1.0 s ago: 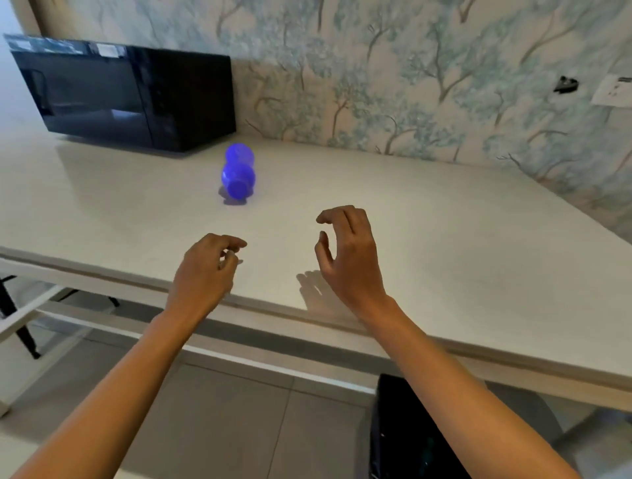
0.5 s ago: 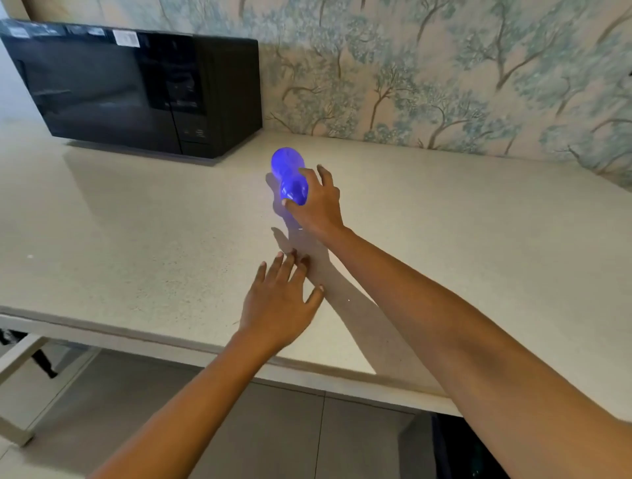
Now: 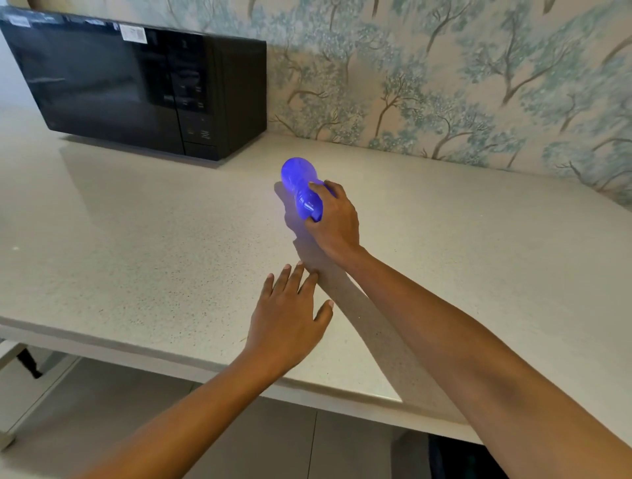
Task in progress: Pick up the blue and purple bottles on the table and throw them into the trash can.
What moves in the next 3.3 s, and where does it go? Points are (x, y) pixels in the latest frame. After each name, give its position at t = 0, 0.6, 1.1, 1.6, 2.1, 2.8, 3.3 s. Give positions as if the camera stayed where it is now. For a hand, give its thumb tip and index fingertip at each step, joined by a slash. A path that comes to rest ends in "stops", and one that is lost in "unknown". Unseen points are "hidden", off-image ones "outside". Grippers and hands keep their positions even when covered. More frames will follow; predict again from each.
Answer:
purple plastic bottle: (304, 190) (402, 225) outside outside outside outside outside
left hand: (331, 297)/(315, 262) (308, 294)/(312, 284) (592, 438)/(544, 373) outside outside outside outside
right hand: (308, 218)/(315, 184) (458, 273)/(464, 242) outside outside outside outside outside

